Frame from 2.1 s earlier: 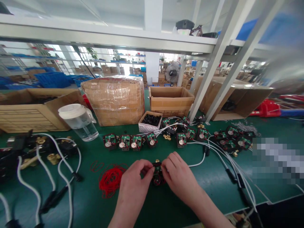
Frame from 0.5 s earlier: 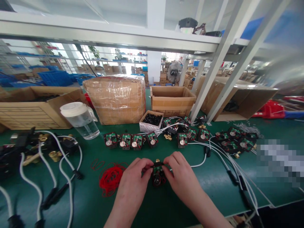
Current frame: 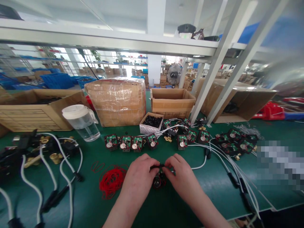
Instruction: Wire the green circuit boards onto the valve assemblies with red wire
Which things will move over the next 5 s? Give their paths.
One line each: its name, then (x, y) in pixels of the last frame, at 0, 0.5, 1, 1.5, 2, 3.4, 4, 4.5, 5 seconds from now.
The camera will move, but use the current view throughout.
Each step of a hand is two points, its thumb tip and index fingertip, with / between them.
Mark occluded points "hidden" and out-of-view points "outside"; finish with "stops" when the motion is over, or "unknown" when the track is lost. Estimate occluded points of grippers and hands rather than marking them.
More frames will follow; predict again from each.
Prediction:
left hand: (155, 168)/(161, 167) (159, 166)/(162, 167) (158, 165)/(163, 167) (160, 165)/(163, 168) (160, 166)/(163, 167) (155, 167)/(157, 173) (152, 163)/(154, 168) stops

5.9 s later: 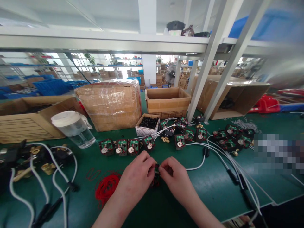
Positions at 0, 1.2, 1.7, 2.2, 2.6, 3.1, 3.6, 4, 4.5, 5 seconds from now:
black valve assembly with green circuit board: (156, 176) (154, 177) (156, 178) (153, 176) (153, 176) (153, 177) (154, 182) stops
left hand: (151, 167)/(155, 171) (149, 168)/(154, 168) (151, 166)/(156, 168) (146, 166)/(150, 168) (146, 167)/(148, 167) (147, 171)/(148, 167) (147, 182)/(148, 173) (149, 192)/(148, 173) stops
right hand: (162, 168)/(162, 172) (160, 166)/(157, 168) (160, 166)/(159, 169) (159, 165)/(159, 169) (159, 166)/(158, 169) (159, 166)/(158, 170) (160, 171)/(158, 175) (160, 172)/(157, 173) (161, 169)/(157, 173) (163, 176)/(157, 172)

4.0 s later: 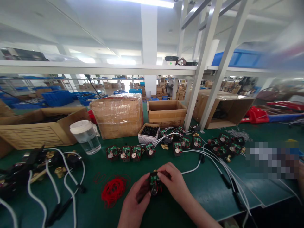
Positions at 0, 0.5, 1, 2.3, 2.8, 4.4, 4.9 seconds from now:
right hand: (160, 174)/(157, 175) (161, 171)/(157, 174) (162, 178)/(157, 174) (165, 193)/(157, 173) (164, 193)/(157, 173) (150, 132)/(151, 130) (149, 133)/(151, 130)

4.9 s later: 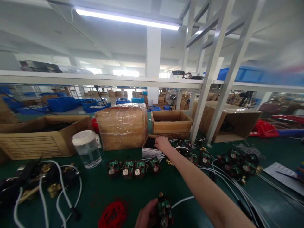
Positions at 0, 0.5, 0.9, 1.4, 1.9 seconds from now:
small black plastic part: hidden (160, 143) (175, 207) (171, 213) hidden
right hand: (154, 146)/(155, 142) (160, 146)/(159, 146) (178, 208)/(173, 204) (172, 217)/(172, 218) (171, 213)/(172, 222)

